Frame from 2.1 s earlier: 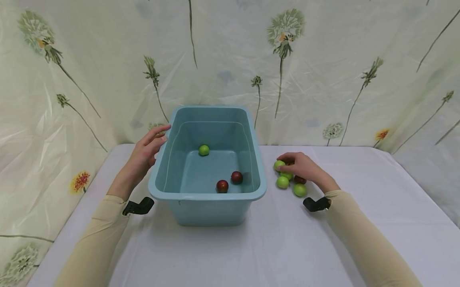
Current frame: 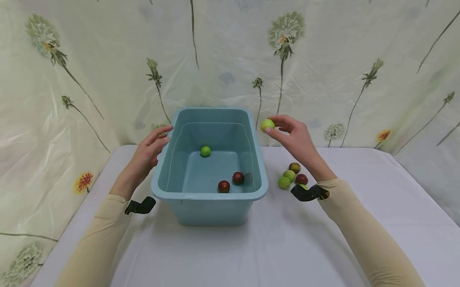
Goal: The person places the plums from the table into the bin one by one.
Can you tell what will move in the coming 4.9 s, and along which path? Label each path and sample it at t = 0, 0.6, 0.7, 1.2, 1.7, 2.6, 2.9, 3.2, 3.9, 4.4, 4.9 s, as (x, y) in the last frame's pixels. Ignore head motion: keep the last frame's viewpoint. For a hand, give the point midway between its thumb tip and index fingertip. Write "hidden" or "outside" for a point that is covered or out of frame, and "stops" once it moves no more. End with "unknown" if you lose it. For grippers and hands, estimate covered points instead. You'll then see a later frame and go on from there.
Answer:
green plum: (267, 126) (248, 119) (245, 118) (231, 124) (221, 134) (229, 166) stops
right hand: (274, 125) (257, 119) (253, 119) (239, 125) (229, 136) (229, 139) (231, 137) (241, 134) (267, 136) (284, 141) (293, 148)

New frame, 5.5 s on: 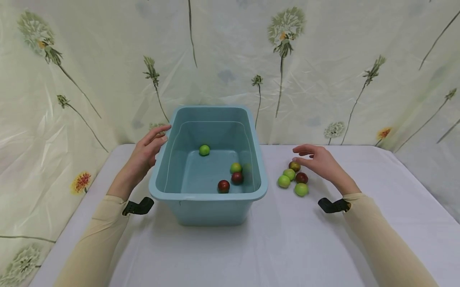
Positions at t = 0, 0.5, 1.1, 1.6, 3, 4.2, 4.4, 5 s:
red and yellow plum: (295, 166) (295, 166) (294, 165) (293, 163) (272, 141) (250, 119) (244, 119) (225, 125)
right hand: (300, 155) (300, 161) (300, 163) (299, 160) (280, 140) (260, 119) (253, 119) (234, 126)

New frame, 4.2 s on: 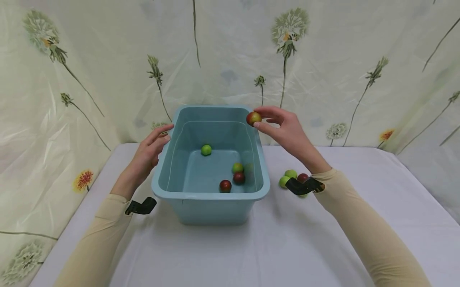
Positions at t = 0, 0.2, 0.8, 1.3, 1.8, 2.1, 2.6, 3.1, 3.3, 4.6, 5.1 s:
red and yellow plum: (254, 119) (247, 119) (229, 125) (221, 137) (221, 148) (228, 178) stops
right hand: (263, 119) (256, 119) (237, 126) (229, 137) (229, 138) (230, 137) (244, 131) (263, 132) (270, 135) (302, 157) (310, 167)

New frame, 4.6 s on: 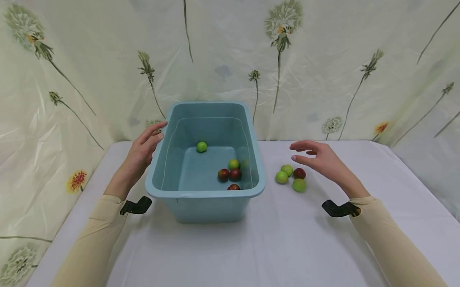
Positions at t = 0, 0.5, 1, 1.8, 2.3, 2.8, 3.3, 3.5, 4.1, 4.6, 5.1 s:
dark red plum: (299, 174) (299, 174) (299, 173) (299, 169) (294, 165) (288, 161) (281, 156) (278, 154) (276, 146) (271, 136) (266, 127)
right hand: (298, 152) (305, 162) (305, 169) (304, 167) (300, 163) (294, 159) (287, 154) (285, 152) (283, 144) (279, 135) (275, 127)

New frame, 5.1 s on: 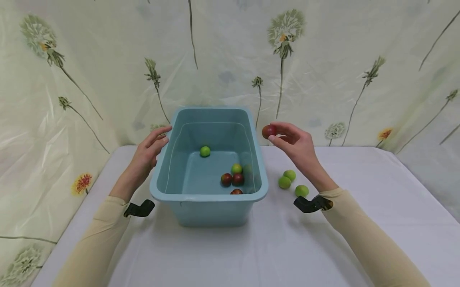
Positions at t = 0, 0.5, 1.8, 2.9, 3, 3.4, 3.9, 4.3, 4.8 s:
dark red plum: (269, 132) (261, 126) (228, 132) (216, 151) stops
right hand: (278, 132) (271, 126) (237, 133) (236, 137) (238, 137) (258, 135) (278, 142) (286, 150) (293, 159)

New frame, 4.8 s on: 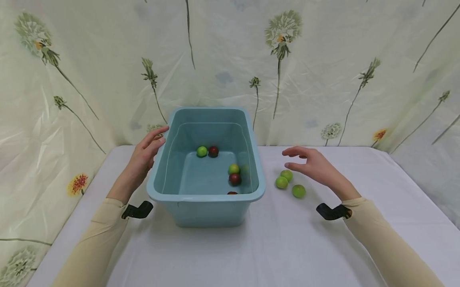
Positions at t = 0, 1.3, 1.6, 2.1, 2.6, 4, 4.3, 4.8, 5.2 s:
green plum: (286, 175) (286, 173) (286, 172) (285, 168) (278, 163) (269, 143) (268, 137) (264, 129) (255, 124)
right hand: (290, 159) (292, 173) (292, 171) (290, 167) (283, 162) (276, 143) (276, 137) (272, 130) (264, 125)

